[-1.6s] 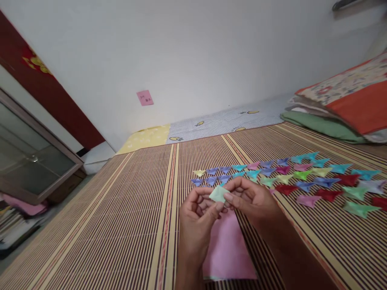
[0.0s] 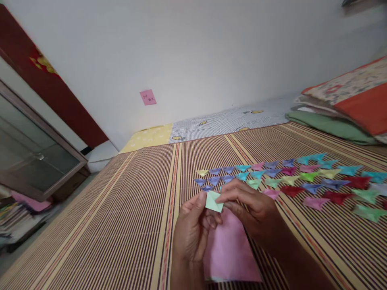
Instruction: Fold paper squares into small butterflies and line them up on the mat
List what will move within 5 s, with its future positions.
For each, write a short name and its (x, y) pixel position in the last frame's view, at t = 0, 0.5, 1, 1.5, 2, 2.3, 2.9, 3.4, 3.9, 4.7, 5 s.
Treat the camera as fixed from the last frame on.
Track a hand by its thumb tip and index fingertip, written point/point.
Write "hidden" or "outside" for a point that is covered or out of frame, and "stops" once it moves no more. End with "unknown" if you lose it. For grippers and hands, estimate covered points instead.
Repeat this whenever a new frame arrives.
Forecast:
light green origami paper: (214, 201) (214, 203) (218, 200) (217, 203) (214, 204) (215, 202) (217, 201) (218, 200) (218, 199) (222, 197) (245, 256)
left hand: (204, 189)/(216, 200) (212, 194)/(213, 194) (211, 193)/(215, 195) (219, 196)/(218, 203) (215, 196)/(211, 205) (213, 192)/(215, 210) (214, 195)/(225, 210) (223, 199)/(228, 209) (217, 195)/(224, 204) (224, 198)/(228, 210) (246, 257)/(253, 286)
right hand: (224, 200)/(217, 204) (226, 200)/(211, 191) (224, 194)/(220, 192) (221, 197)/(219, 200) (219, 209)/(216, 211) (219, 201)/(222, 213) (224, 197)/(227, 207) (223, 198)/(227, 206) (224, 198)/(226, 209) (226, 201)/(232, 217) (251, 269)/outside

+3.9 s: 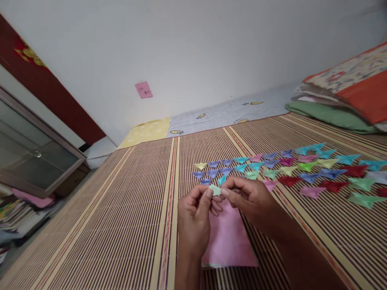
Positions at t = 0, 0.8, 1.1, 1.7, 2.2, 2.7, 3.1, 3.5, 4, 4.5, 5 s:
light green origami paper: (215, 191) (219, 189) (241, 245) hidden hidden hidden hidden hidden hidden hidden hidden
left hand: (214, 187)/(221, 195) (221, 189)/(225, 201) (242, 246)/(248, 273) unknown
right hand: (222, 190)/(224, 200) (223, 192)/(229, 208) (246, 258)/outside unknown

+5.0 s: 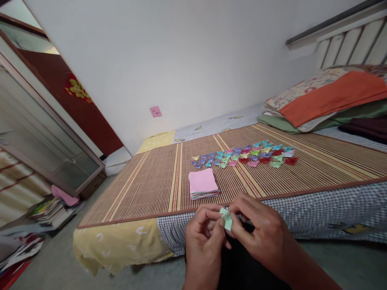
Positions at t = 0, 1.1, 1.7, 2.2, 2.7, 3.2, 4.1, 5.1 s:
left hand: (228, 216)/(229, 225) (222, 221)/(230, 228) (221, 221)/(229, 231) (222, 220)/(225, 229) (223, 214)/(225, 222) (226, 217)/(230, 220) (214, 209)/(220, 211) (227, 224)/(231, 222)
right hand: (234, 209)/(234, 223) (232, 216)/(228, 222) (242, 214)/(237, 221) (237, 212)/(234, 223) (236, 211)/(231, 215) (237, 213)/(233, 217) (237, 213)/(236, 225) (235, 218)/(233, 227)

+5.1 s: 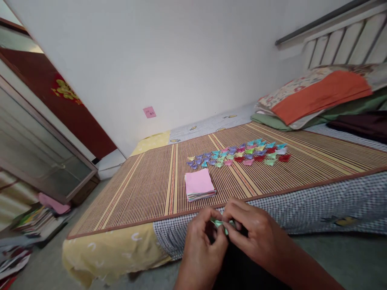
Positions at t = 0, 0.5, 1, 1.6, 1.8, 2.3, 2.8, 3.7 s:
light green origami paper: (220, 225) (221, 214) (221, 214) (222, 216) (220, 218) (219, 220) (217, 218) (225, 213)
left hand: (225, 227)/(229, 225) (220, 217)/(224, 224) (214, 217)/(222, 221) (216, 218)/(223, 224) (216, 216)/(220, 225) (218, 218)/(217, 230) (217, 217)/(216, 224) (224, 221)/(222, 198)
right hand: (233, 220)/(230, 229) (233, 212)/(230, 221) (232, 212)/(234, 218) (234, 217)/(225, 220) (233, 226)/(224, 226) (232, 222)/(227, 232) (230, 220)/(226, 231) (237, 209)/(238, 216)

